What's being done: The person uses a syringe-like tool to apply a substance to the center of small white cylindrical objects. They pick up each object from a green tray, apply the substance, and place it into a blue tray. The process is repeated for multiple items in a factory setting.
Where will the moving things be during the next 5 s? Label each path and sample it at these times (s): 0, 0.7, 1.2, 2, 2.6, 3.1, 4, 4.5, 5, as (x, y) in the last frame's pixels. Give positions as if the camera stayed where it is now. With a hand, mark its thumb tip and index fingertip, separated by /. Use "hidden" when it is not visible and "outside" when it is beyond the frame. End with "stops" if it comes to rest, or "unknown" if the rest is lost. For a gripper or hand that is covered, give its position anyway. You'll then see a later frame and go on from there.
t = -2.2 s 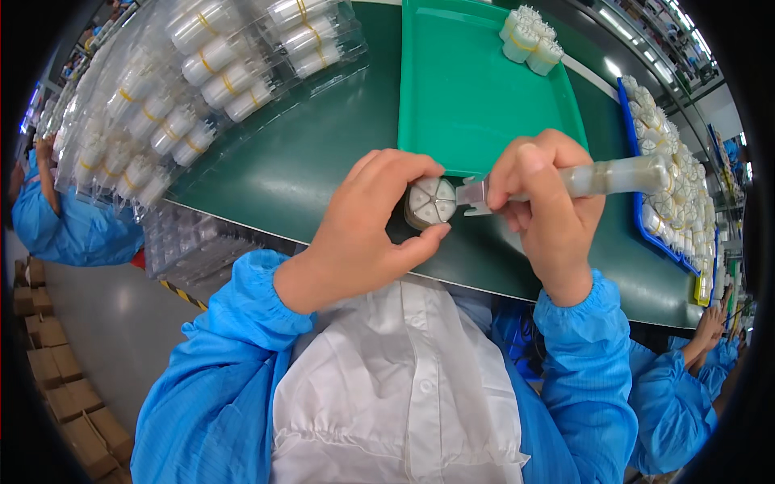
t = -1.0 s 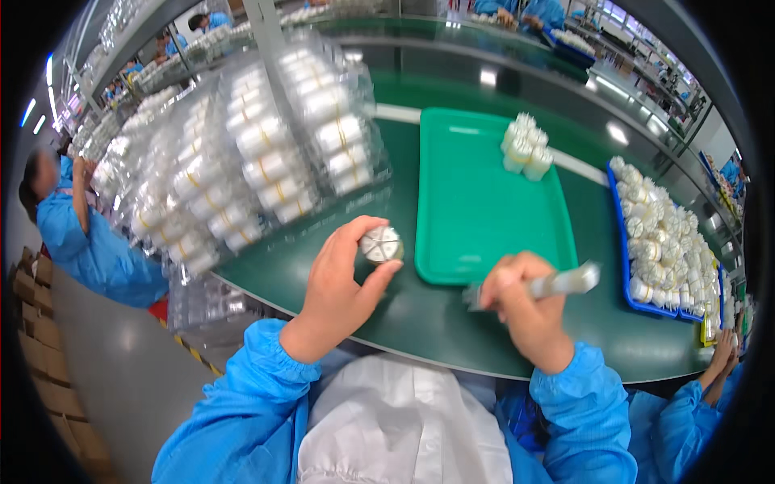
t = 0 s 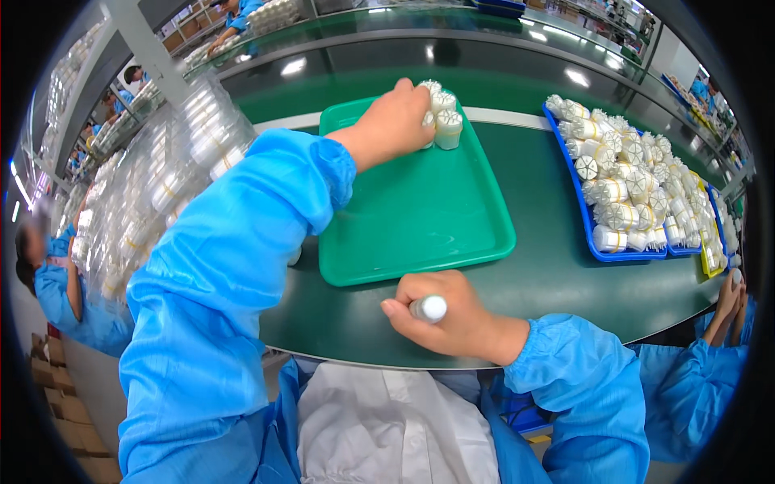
syringe-like applicator tool: (424, 309) (411, 264) (398, 276) (412, 263) (408, 260) (411, 261) (410, 280) (411, 290) (410, 304)
white cylindrical bundle with yellow band: hidden (277, 246) (277, 246) (277, 246) (277, 246) (277, 246) (280, 242) (189, 71) (215, 60)
white cylindrical bundle with yellow band: (425, 129) (336, 306) (345, 304) (345, 300) (349, 300) (349, 299) hidden hidden hidden
left hand: (426, 128)/(420, 101) (348, 320)/(334, 281) (363, 322)/(339, 281) (355, 318)/(340, 273) (357, 320)/(336, 268) (358, 321)/(337, 266) (300, 259)/(275, 217) (191, 71)/(177, 57) (210, 66)/(194, 63)
right hand: (383, 312)/(409, 312) (360, 248)/(382, 284) (343, 270)/(364, 296) (364, 251)/(382, 281) (360, 252)/(379, 280) (362, 251)/(384, 281) (364, 275)/(382, 297) (366, 288)/(388, 304) (355, 299)/(378, 307)

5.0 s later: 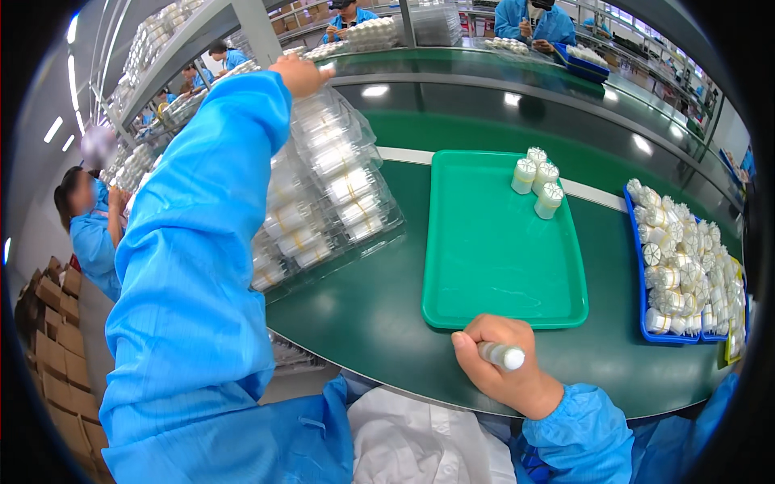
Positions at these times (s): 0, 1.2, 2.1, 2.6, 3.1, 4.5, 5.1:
syringe-like applicator tool: (496, 355) (438, 369) (571, 281) (547, 198) (531, 363) hidden hidden
white cylindrical bundle with yellow band: (549, 201) (549, 201) (549, 201) (545, 210) (523, 354) stops
white cylindrical bundle with yellow band: (536, 159) (534, 159) hidden hidden hidden (397, 268) (399, 266)
white cylindrical bundle with yellow band: (545, 178) (545, 173) (433, 277) (415, 277) (415, 283) (412, 294) (413, 293)
left hand: (319, 75)/(300, 67) (522, 182)/(550, 148) (407, 281)/(439, 239) (411, 294)/(421, 254) (410, 304)/(419, 250) (403, 309)/(408, 271) (411, 311)/(411, 274)
right hand: (449, 342)/(467, 352) (422, 350)/(449, 357) (543, 257)/(551, 251) (548, 216)/(541, 195) (546, 357)/(541, 330) unknown

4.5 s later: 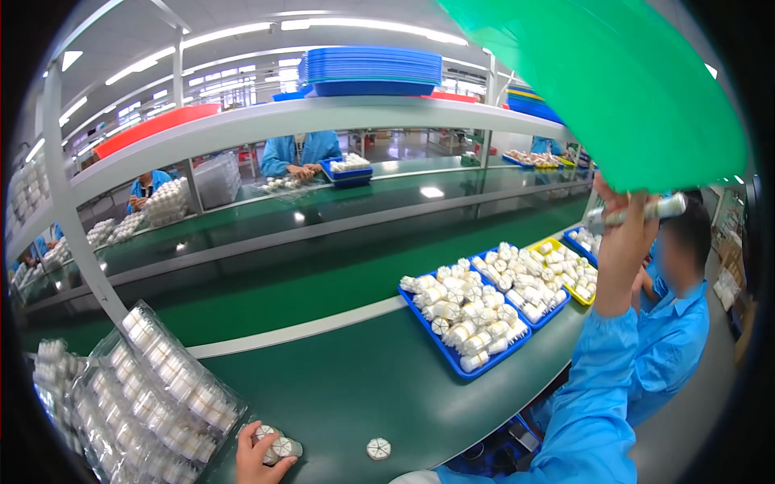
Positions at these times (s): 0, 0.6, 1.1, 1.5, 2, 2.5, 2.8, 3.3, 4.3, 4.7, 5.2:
syringe-like applicator tool: (636, 212) (454, 30) (415, 30) (357, 31) (384, 195) (403, 318) (411, 315) (379, 356) (303, 406) (403, 357) (393, 441)
green plastic tray: (612, 79) (381, 40) (352, 40) (335, 41) hidden hidden hidden hidden hidden hidden hidden
blue tray of white bundles: (463, 317) (463, 317) (463, 317) (463, 317) (463, 317) (460, 316) (462, 314) (418, 321) (301, 340) stops
white cylindrical bundle with yellow band: (265, 437) (265, 435) (268, 435) (268, 434) (269, 435) (269, 435) (271, 434) (274, 434) (272, 433) (275, 433) (279, 425)
white cylindrical bundle with yellow band: (286, 449) (286, 448) (290, 448) (291, 447) (290, 448) (289, 448) (292, 449) (296, 448) (293, 447) (296, 448) (301, 436)
left hand: (288, 459)/(274, 435) (294, 458)/(277, 436) (298, 457)/(281, 437) (298, 457)/(280, 437) (301, 460)/(285, 435) (294, 460)/(278, 436) (298, 463)/(281, 438) (301, 460)/(287, 436) (298, 463)/(285, 438) (302, 462)/(288, 436) (297, 452)/(287, 427)
right hand: (637, 181)/(624, 173) (453, 45)/(453, 34) (422, 48)/(412, 38) (375, 43)/(358, 35) (391, 64)/(383, 56) (416, 320)/(420, 314) (426, 311)/(426, 310) (392, 346)/(392, 342) (303, 391)/(305, 383) (376, 369)/(379, 366) (385, 453)/(376, 426)

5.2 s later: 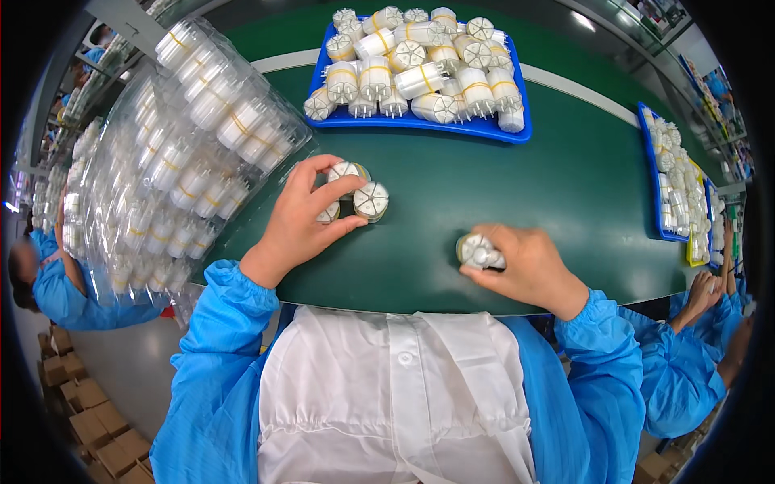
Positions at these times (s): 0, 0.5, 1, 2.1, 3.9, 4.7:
syringe-like applicator tool: (487, 257) (485, 156) (389, 162) (488, 187) (499, 181) (491, 191)
white cylindrical bundle with yellow band: (475, 250) (454, 149) (461, 144) stops
white cylindrical bundle with yellow band: (326, 209) (334, 203) (354, 163) (388, 200) (410, 207) (412, 206)
white cylindrical bundle with yellow band: (346, 177) (346, 169) (382, 133) (397, 138) stops
white cylindrical bundle with yellow band: (371, 200) (374, 194) (389, 166) (430, 152) stops
left hand: (354, 221)/(357, 182) (359, 217)/(364, 172) (371, 178)/(386, 133) (401, 225)/(398, 179) (413, 228)/(414, 186) (413, 224)/(414, 172)
right hand: (468, 269)/(477, 225) (445, 181)/(463, 128) (394, 193)/(407, 147) (424, 194)/(436, 196) (434, 175)/(445, 187) (426, 181)/(438, 191)

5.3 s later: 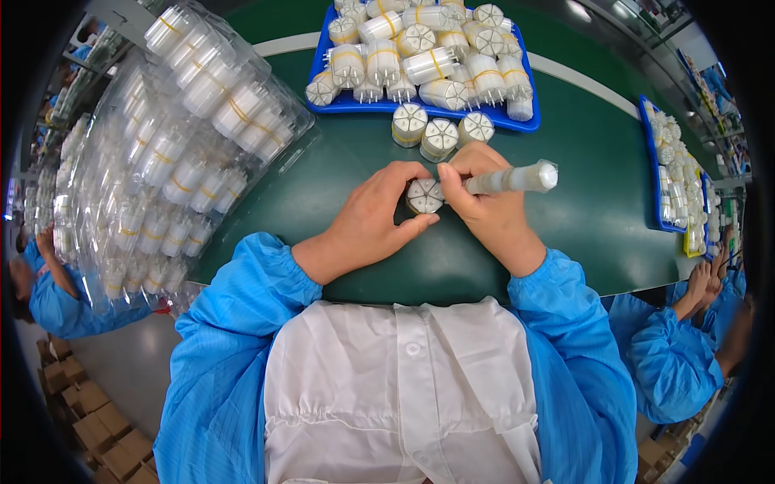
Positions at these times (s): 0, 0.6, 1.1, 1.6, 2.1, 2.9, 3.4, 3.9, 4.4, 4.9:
syringe-like applicator tool: (499, 181) (537, 163) (549, 174) (521, 185) (522, 177) (525, 174) (522, 173) (520, 170) (518, 181) (511, 184)
white cylindrical bundle with yellow band: (424, 196) (393, 178) (364, 162) (364, 162) (364, 162) (364, 162) (364, 162) (364, 162) (364, 162) (353, 163)
white cylindrical bundle with yellow band: (408, 125) (411, 123) (435, 204) (441, 204) (442, 203) (443, 200) (443, 201) (446, 201) (344, 196) (351, 209)
left hand: (429, 218)/(425, 172) (412, 151)/(411, 100) (436, 217)/(434, 173) (442, 224)/(446, 178) (441, 223)/(444, 166) (435, 219)/(438, 161) (437, 219)/(440, 163) (449, 226)/(450, 165) (359, 211)/(341, 153) (360, 181)/(341, 140)
right hand: (439, 169)/(452, 176) (475, 146)/(483, 162) (481, 154)/(487, 170) (457, 174)/(467, 187) (461, 170)/(472, 184) (462, 169)/(473, 181) (463, 168)/(473, 180) (459, 167)/(471, 180) (460, 170)/(475, 187) (460, 177)/(472, 191)

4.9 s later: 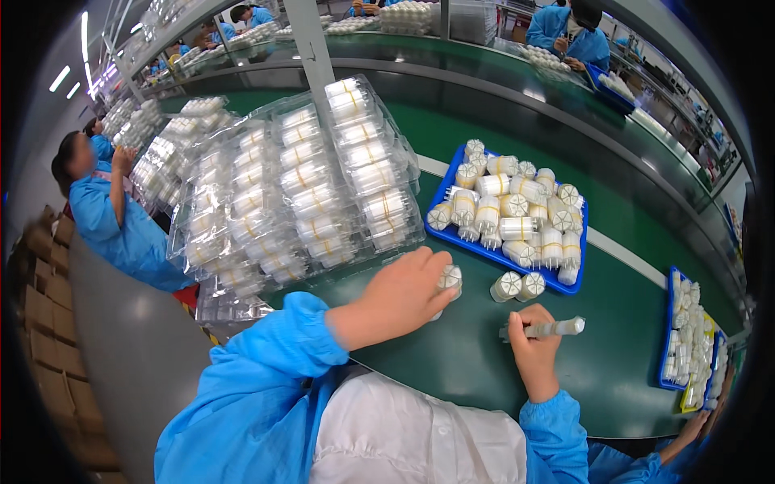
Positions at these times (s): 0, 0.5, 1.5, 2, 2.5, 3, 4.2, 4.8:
syringe-like applicator tool: (544, 329) (541, 334) (540, 333) (542, 338) (511, 301) (482, 305) (516, 315) (508, 301)
white cylindrical bundle with yellow band: (448, 280) (419, 214) (364, 105) hidden hidden hidden hidden hidden
white cylindrical bundle with yellow band: (506, 287) (506, 287) (506, 287) (506, 287) (495, 279) (463, 284) (474, 311) (472, 301)
left hand: (447, 294)/(446, 260) (364, 105)/(354, 85) (356, 106)/(359, 86) (383, 89)/(392, 78) (489, 292)/(504, 270) (458, 297)/(473, 274) (466, 328)/(484, 300) (469, 319)/(483, 293)
right hand: (510, 315)/(515, 327) (509, 319)/(513, 330) (508, 318)/(514, 328) (510, 317)/(517, 327) (496, 305)/(501, 306) (477, 315)/(492, 318) (498, 309)/(506, 311) (493, 305)/(500, 306)

